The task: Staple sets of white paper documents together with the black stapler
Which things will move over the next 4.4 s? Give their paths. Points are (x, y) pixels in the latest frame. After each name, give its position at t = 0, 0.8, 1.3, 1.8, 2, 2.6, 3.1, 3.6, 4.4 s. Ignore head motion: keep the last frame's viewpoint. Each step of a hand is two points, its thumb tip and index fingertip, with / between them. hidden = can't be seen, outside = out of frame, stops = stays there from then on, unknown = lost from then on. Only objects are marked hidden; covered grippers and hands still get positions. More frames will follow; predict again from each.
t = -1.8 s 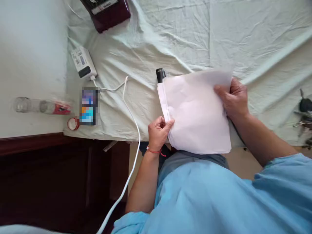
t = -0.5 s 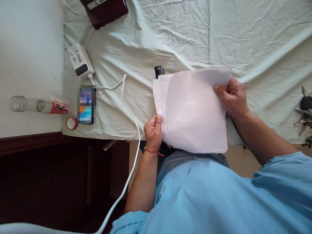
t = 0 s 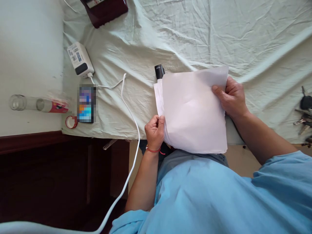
right hand: (211, 87)/(211, 82) (214, 82)/(220, 91) (215, 83)/(216, 83) (213, 84)/(214, 84) (215, 83)/(218, 88) (215, 82)/(219, 86) (212, 85)/(215, 87) unknown

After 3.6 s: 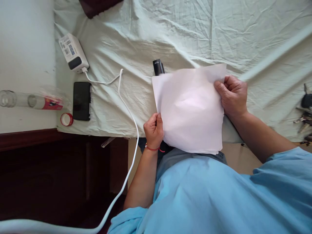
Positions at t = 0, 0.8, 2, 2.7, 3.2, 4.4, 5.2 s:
stack of white paper documents: (190, 110) (191, 109) (191, 111) (187, 110) (184, 105) (201, 119) (203, 123)
left hand: (160, 114)/(161, 124) (162, 113)/(160, 125) (166, 112)/(163, 124) (163, 112)/(160, 125) (157, 115)/(159, 126) (162, 105)/(164, 100) (173, 105)/(174, 98)

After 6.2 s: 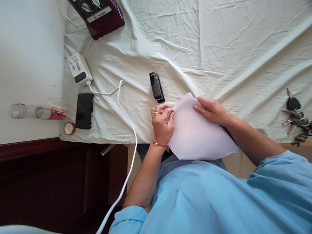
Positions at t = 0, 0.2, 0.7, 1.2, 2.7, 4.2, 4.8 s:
stack of white paper documents: (198, 130) (198, 130) (198, 130) (199, 131) (192, 123) stops
left hand: (171, 112)/(174, 111) (171, 112)/(174, 112) (171, 110)/(173, 108) (169, 115)/(172, 113) (164, 118)/(162, 124) (160, 114)/(159, 119) (160, 114)/(158, 118)
right hand: (189, 108)/(202, 109) (191, 106)/(202, 109) (193, 106)/(205, 110) (195, 102)/(205, 108) (202, 93)/(210, 101) (201, 93)/(210, 101) (200, 94)/(202, 94)

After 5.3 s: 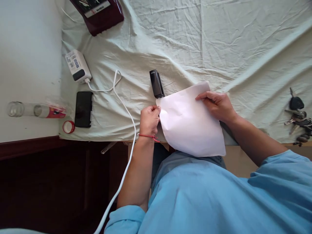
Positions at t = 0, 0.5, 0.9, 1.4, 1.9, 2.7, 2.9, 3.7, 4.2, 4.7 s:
stack of white paper documents: (193, 120) (192, 119) (192, 118) (192, 120) (191, 121) (191, 121) (191, 120) (190, 120) (191, 121) (193, 106)
left hand: (161, 106)/(160, 109) (160, 110)/(155, 104) (155, 111)/(159, 93) (157, 114)/(154, 99) (159, 122)/(157, 112) (159, 122)/(156, 111) (159, 122)/(156, 111) (159, 122)/(156, 111) (158, 123)/(155, 114) (161, 120)/(167, 121)
right hand: (201, 100)/(195, 101) (203, 98)/(198, 99) (201, 97)/(198, 98) (202, 99)/(196, 100) (201, 100)/(196, 101) (199, 98)/(195, 101) (199, 98)/(195, 100) (202, 100)/(195, 100) (201, 101)/(195, 102) (215, 87)/(211, 89)

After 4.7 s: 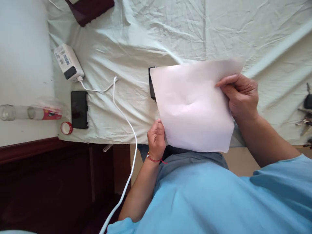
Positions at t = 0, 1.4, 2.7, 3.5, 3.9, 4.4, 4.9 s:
stack of white paper documents: (195, 106) (192, 111) (199, 113) (199, 117) (197, 118) (200, 112) (202, 112)
left hand: (160, 122)/(167, 122) (166, 123)/(160, 134) (164, 124)/(166, 123) (165, 124)/(165, 121) (166, 123)/(165, 121) (171, 118)/(169, 122) (177, 124)/(173, 127)
right hand: (220, 85)/(215, 86) (211, 84)/(215, 79) (220, 78)/(222, 85) (217, 90)/(217, 86) (215, 89)/(217, 85) (226, 84)/(229, 85) (225, 81)/(226, 80)

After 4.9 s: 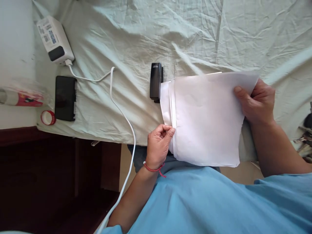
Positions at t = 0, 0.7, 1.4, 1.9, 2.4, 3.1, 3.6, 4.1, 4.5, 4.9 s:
left hand: (177, 128)/(172, 131) (176, 128)/(169, 133) (171, 125)/(162, 119) (174, 127)/(171, 132) (173, 127)/(170, 133) (177, 126)/(173, 129) (176, 126)/(173, 126) (176, 126)/(172, 129) (179, 128)/(174, 128) (179, 128)/(174, 127)
right hand: (234, 89)/(233, 88) (240, 83)/(244, 88) (242, 84)/(243, 87) (247, 80)/(250, 85) (245, 81)/(248, 90) (248, 79)/(246, 87) (259, 76)/(257, 85) (245, 82)/(245, 89) (242, 85)/(242, 89) (237, 86)/(243, 80)

